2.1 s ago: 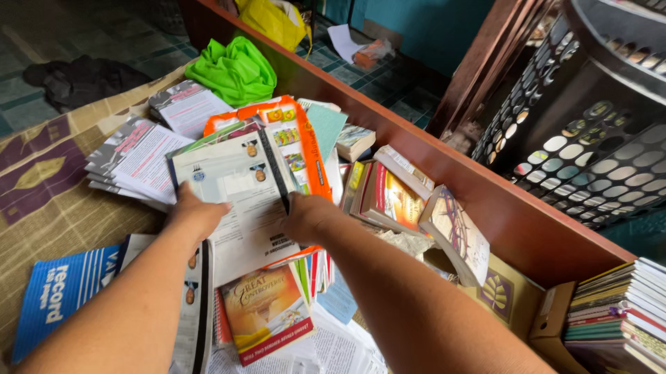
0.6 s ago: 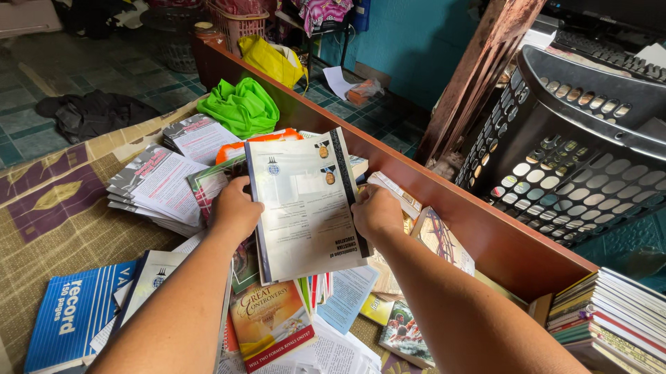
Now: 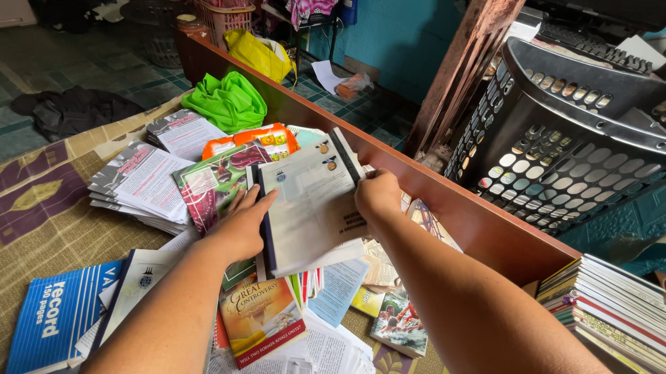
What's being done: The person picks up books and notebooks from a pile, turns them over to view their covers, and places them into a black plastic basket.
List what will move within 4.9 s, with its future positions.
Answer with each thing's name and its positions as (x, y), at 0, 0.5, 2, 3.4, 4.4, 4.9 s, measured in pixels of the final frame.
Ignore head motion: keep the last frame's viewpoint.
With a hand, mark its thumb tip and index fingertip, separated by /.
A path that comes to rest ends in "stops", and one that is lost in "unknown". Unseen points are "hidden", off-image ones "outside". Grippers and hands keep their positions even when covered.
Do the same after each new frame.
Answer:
blue CCE booklet with white back cover: (310, 203) (305, 143) (442, 62) (571, 113) (541, 160) (524, 176)
white booklet with two portrait photos: (333, 256) (315, 225) stops
left hand: (245, 240)/(275, 192) (267, 160)/(263, 159) (391, 79)/(395, 56) (547, 109)/(547, 102) (532, 148)/(514, 141) (560, 102)/(525, 105)
right hand: (363, 180)/(363, 181) (377, 142)/(354, 139) (510, 64)/(495, 45) (612, 118)/(589, 114) (576, 157)/(572, 159) (569, 99)/(573, 77)

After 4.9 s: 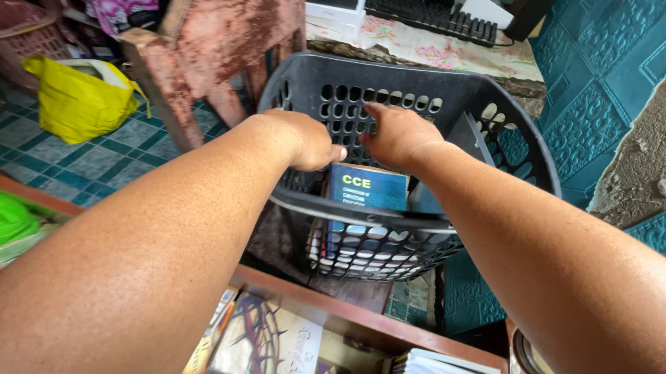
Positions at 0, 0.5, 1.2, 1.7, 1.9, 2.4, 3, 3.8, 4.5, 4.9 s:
white booklet with two portrait photos: outside outside outside outside outside outside outside (45, 203) (388, 150) (389, 162)
left hand: (341, 152)/(316, 152) (148, 234)/(155, 167) outside outside outside outside outside outside (325, 134)/(333, 122) (344, 148)/(340, 144)
right hand: (361, 138)/(367, 102) (212, 174)/(223, 123) outside/(39, 351) outside outside/(100, 369) outside/(84, 358) outside/(111, 347) (115, 185)/(111, 141) (452, 134)/(433, 129) (436, 140)/(441, 154)

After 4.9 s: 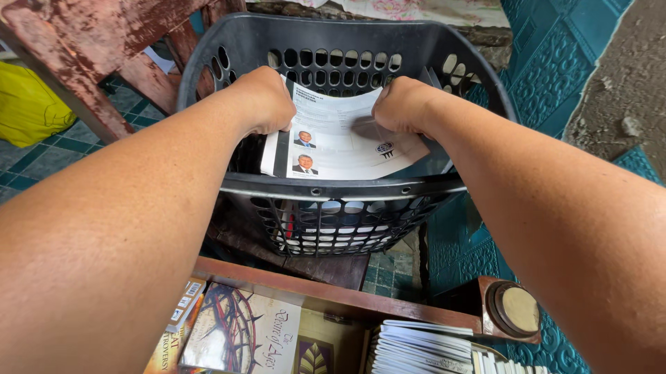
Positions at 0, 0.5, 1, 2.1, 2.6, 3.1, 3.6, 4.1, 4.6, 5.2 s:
white booklet with two portrait photos: (338, 133) (340, 146) (344, 158) (333, 207) stops
left hand: (282, 123)/(279, 119) (296, 145)/(286, 139) (310, 163)/(295, 157) (98, 186)/(116, 146) outside outside outside outside outside outside
right hand: (382, 103)/(391, 119) (388, 139)/(378, 138) (382, 164)/(391, 161) (194, 104)/(177, 58) outside outside outside outside outside outside/(27, 289)

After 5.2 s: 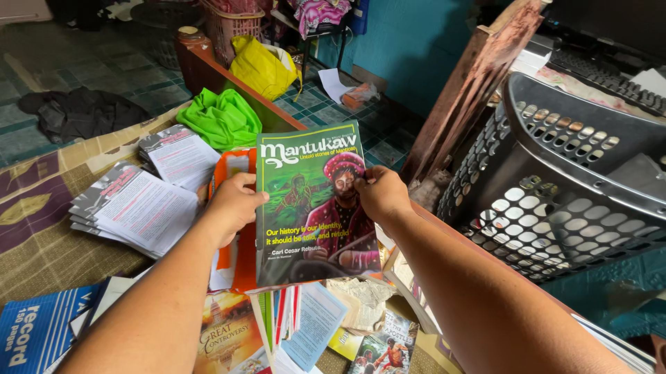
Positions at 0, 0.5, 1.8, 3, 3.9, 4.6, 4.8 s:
green Mantukaw magazine: (315, 205) (430, 124) (574, 163) (536, 202) (516, 230) stops
orange and white plastic package: (239, 213) (239, 213) (239, 213) (239, 213) (239, 213) (279, 222) (272, 221)
left hand: (268, 194)/(264, 179) (353, 140)/(343, 103) (544, 147)/(545, 146) (535, 185)/(523, 179) (505, 126)/(503, 112) (260, 234)/(242, 213) (253, 249)/(231, 219)
right hand: (357, 180)/(363, 177) (459, 134)/(470, 89) (603, 159)/(592, 159) (575, 191)/(575, 200) (549, 119)/(539, 96) (319, 232)/(313, 220) (300, 239)/(298, 228)

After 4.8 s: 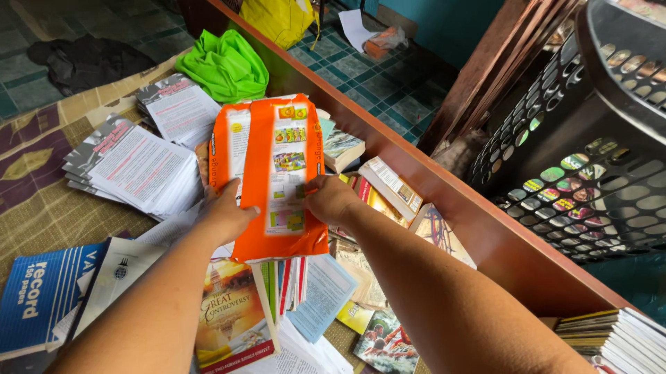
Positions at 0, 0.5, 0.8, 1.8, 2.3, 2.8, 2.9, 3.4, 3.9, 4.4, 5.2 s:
orange and white plastic package: (268, 179) (268, 172) (282, 143) outside outside outside outside (641, 110) (631, 128) (619, 128) (577, 174)
left hand: (258, 209)/(234, 177) (247, 191)/(218, 156) (247, 162)/(231, 114) (461, 27)/outside (629, 24)/outside (643, 65)/(649, 58) (642, 70)/(636, 64) (578, 111)/(573, 116) (580, 130)/(568, 128) (578, 142)/(560, 131) (598, 141)/(590, 122)
right hand: (305, 200)/(305, 187) (307, 176)/(297, 150) (331, 151)/(318, 118) (603, 44)/outside outside outside outside outside outside/(665, 181) (657, 186)/(653, 190) (656, 141)/(633, 122)

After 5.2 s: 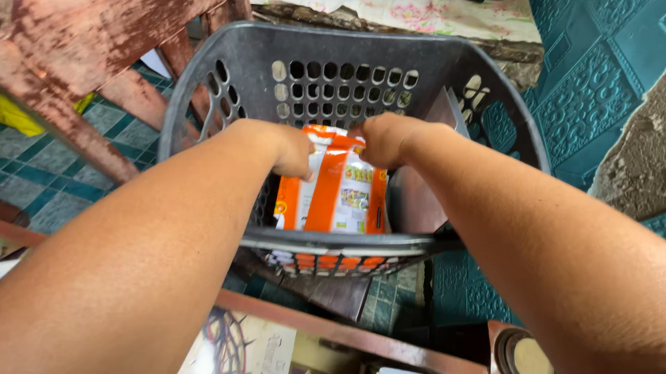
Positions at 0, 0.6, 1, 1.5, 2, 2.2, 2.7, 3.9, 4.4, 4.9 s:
left hand: (309, 181)/(311, 151) (187, 158)/(191, 149) outside outside outside outside outside outside outside outside
right hand: (365, 158)/(349, 138) (215, 97)/(195, 70) outside outside outside outside outside outside unknown

